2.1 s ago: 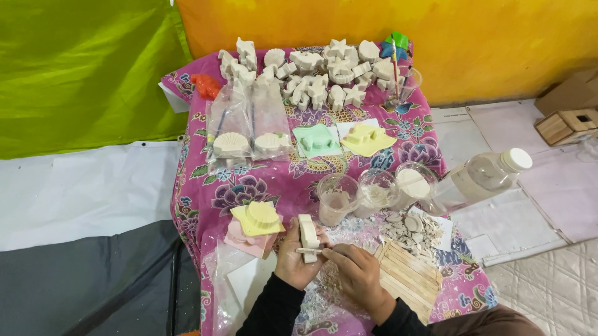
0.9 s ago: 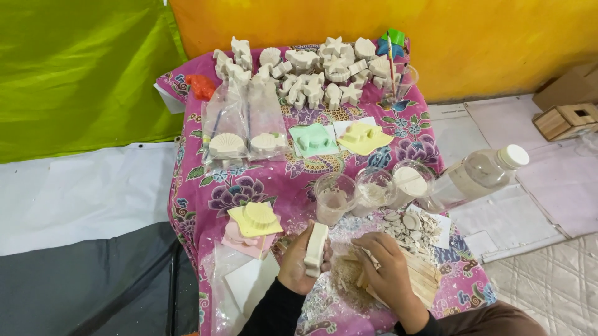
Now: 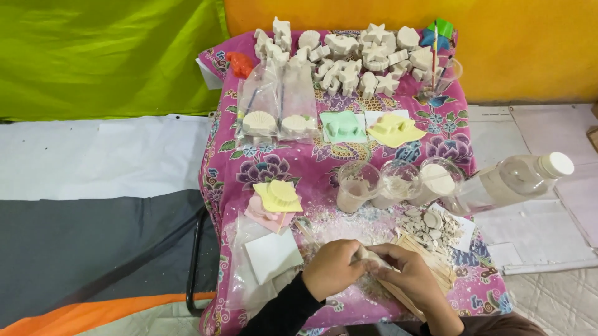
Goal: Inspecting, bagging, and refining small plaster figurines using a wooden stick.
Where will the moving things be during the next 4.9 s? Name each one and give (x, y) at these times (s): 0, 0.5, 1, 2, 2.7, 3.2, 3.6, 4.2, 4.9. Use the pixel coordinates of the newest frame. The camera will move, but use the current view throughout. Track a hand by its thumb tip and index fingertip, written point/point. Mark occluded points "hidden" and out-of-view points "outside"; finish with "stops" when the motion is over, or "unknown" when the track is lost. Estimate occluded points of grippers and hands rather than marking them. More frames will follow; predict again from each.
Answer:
white plaster figurine: (371, 259) (353, 254) (341, 256) (355, 255) (381, 291) (380, 294) (380, 284) (406, 241) (401, 253)
clear plastic bag: (250, 261) (250, 261) (247, 256) (237, 239) (360, 263) (361, 270) (354, 274) (359, 266) (367, 277)
left hand: (378, 266)/(355, 268) (228, 246)/(225, 243) (240, 231)/(234, 224) (230, 231)/(228, 220) (353, 256)/(343, 249) (351, 266)/(372, 248) (345, 265)/(349, 255) (339, 271)/(343, 263) (348, 267)/(355, 260)
right hand: (374, 273)/(369, 252) (363, 263)/(346, 249) (354, 275)/(335, 246) (350, 279)/(342, 258) (387, 299)/(382, 273) (396, 310)/(380, 285) (390, 301)/(371, 280) (409, 250)/(391, 228) (402, 269)/(399, 237)

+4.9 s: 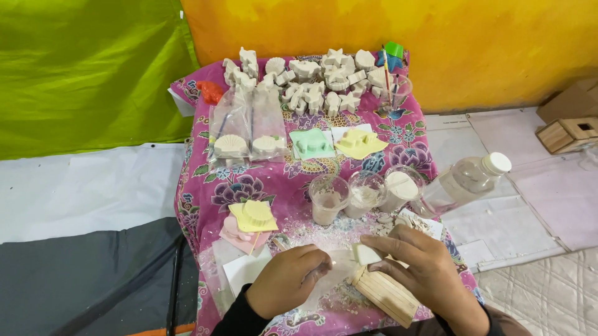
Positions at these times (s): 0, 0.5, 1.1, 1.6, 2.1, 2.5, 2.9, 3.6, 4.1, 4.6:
white plaster figurine: (367, 255) (365, 232) (347, 259) (347, 269) (345, 270) (348, 277) (346, 280) (348, 290) (346, 291) (342, 299)
clear plastic bag: (335, 280) (332, 289) (322, 300) (322, 300) (317, 301) (317, 306) (318, 310) (329, 311) (325, 312) (330, 312)
left hand: (321, 273)/(326, 266) (316, 277)/(328, 273) (324, 277)/(328, 266) (329, 278)/(330, 272) (331, 274)/(330, 269) (335, 271)/(334, 267) (333, 267)/(330, 261) (330, 277)/(329, 274) (333, 277)/(327, 276) (326, 278)/(323, 277)
right hand: (370, 270)/(364, 239) (377, 257)/(375, 251) (351, 283)/(348, 240) (353, 289)/(350, 251) (346, 286)/(346, 252) (352, 285)/(345, 247) (361, 293)/(340, 248) (360, 300)/(341, 265) (357, 295)/(349, 270) (361, 286)/(362, 286)

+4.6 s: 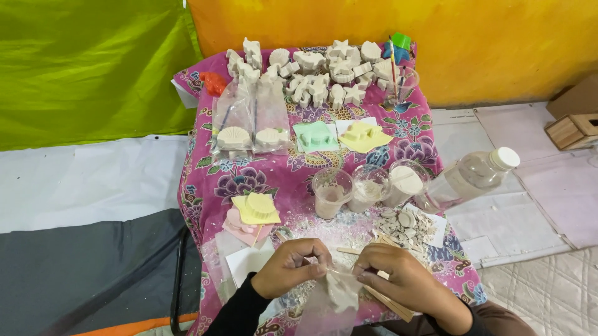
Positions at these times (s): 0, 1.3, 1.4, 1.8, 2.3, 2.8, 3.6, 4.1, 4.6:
white plaster figurine: (341, 290) (312, 257) (306, 255) (310, 247) (315, 242) (327, 245) (320, 258) (316, 269) (307, 249)
clear plastic bag: (329, 302) (298, 244) (291, 250) (280, 240) (289, 237) (302, 238) (310, 229) (324, 241) (329, 212)
left hand: (326, 269)/(323, 269) (284, 284)/(291, 202) (324, 297)/(325, 260) (304, 255)/(303, 242) (309, 248)/(303, 233) (323, 257)/(318, 245) (296, 244)/(304, 229) (303, 237)/(311, 235) (305, 251)/(308, 234)
right hand: (360, 278)/(361, 278) (320, 280)/(320, 255) (324, 276)/(324, 255) (331, 263)/(335, 233) (324, 262)/(329, 252) (335, 258)/(329, 236) (325, 276)/(321, 247) (328, 277)/(316, 265) (358, 247)/(368, 212)

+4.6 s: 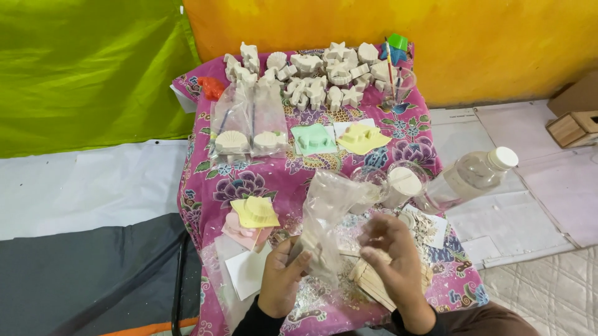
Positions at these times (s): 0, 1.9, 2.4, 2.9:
white plaster figurine: (310, 254) hidden (308, 215) (301, 214)
clear plastic bag: (332, 217) hidden (333, 197) (338, 201)
dark blue paintbrush: hidden (408, 70) (418, 99) (335, 165)
right hand: (362, 252)/(371, 217) (410, 60)/(415, 62) (474, 63)/(456, 75) (367, 149)/(358, 148)

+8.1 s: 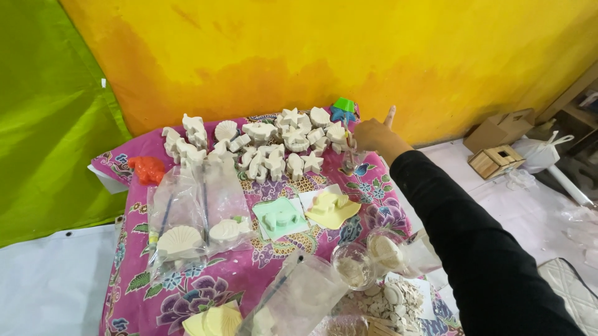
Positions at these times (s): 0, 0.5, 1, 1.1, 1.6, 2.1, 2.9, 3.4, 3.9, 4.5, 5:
white plaster figurine: hidden hidden outside outside outside outside outside (169, 250) (163, 234) (168, 237) (168, 237)
clear plastic bag: hidden hidden (304, 307) (304, 306) outside (277, 317) (276, 308) (175, 212) (166, 217) (168, 223) (168, 223)
dark blue paintbrush: hidden hidden (284, 291) (283, 293) (277, 330) (249, 306) (240, 309) (142, 224) (133, 228) (138, 235) (138, 235)
small strip of paint pots: (351, 145) (359, 147) (341, 285) (337, 310) hidden hidden hidden (140, 257) hidden hidden hidden
mint green mold: (279, 217) (279, 217) (279, 217) (279, 217) (279, 217) (279, 217) (279, 217) (279, 217) (279, 217) (279, 217) (267, 226)
right hand: (361, 145)/(367, 148) (367, 138)/(371, 132) (355, 269)/(352, 272) (351, 302)/(349, 293) outside outside outside (193, 221)/(188, 225) (171, 217)/(189, 207) (238, 204)/(241, 201) (276, 231)/(261, 224)

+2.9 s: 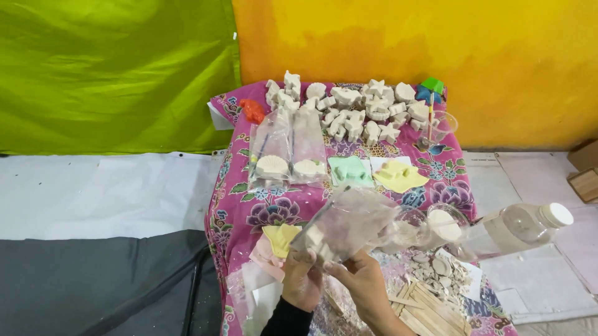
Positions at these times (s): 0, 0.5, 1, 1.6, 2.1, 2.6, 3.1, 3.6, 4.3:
white plaster figurine: (316, 243) (277, 162) (268, 155) stops
clear plastic bag: (346, 224) (284, 136) (272, 144) stops
dark blue paintbrush: (320, 214) (265, 137) (252, 145) (254, 150) stops
mint green mold: (350, 172) (350, 172) (350, 172) (350, 172) (342, 173) (363, 157) (331, 283) (335, 289) (350, 290)
white paper card: hidden hidden hidden hidden hidden (364, 158) (359, 284) (356, 290) (360, 271)
left hand: (312, 254)/(312, 236) (274, 241)/(276, 227) (272, 244)/(273, 231) (271, 245)/(273, 231) (276, 246)/(279, 231) (310, 247)/(306, 236) (344, 284)/(350, 263) (350, 284)/(350, 264) (350, 284)/(350, 261)
right hand: (329, 267)/(330, 250) (297, 144)/(291, 148) (277, 143)/(289, 140) (327, 144)/(328, 143) (351, 176)/(338, 168) (376, 155)/(368, 139) (374, 287)/(363, 280) (396, 295)/(399, 290) (379, 308)/(378, 298)

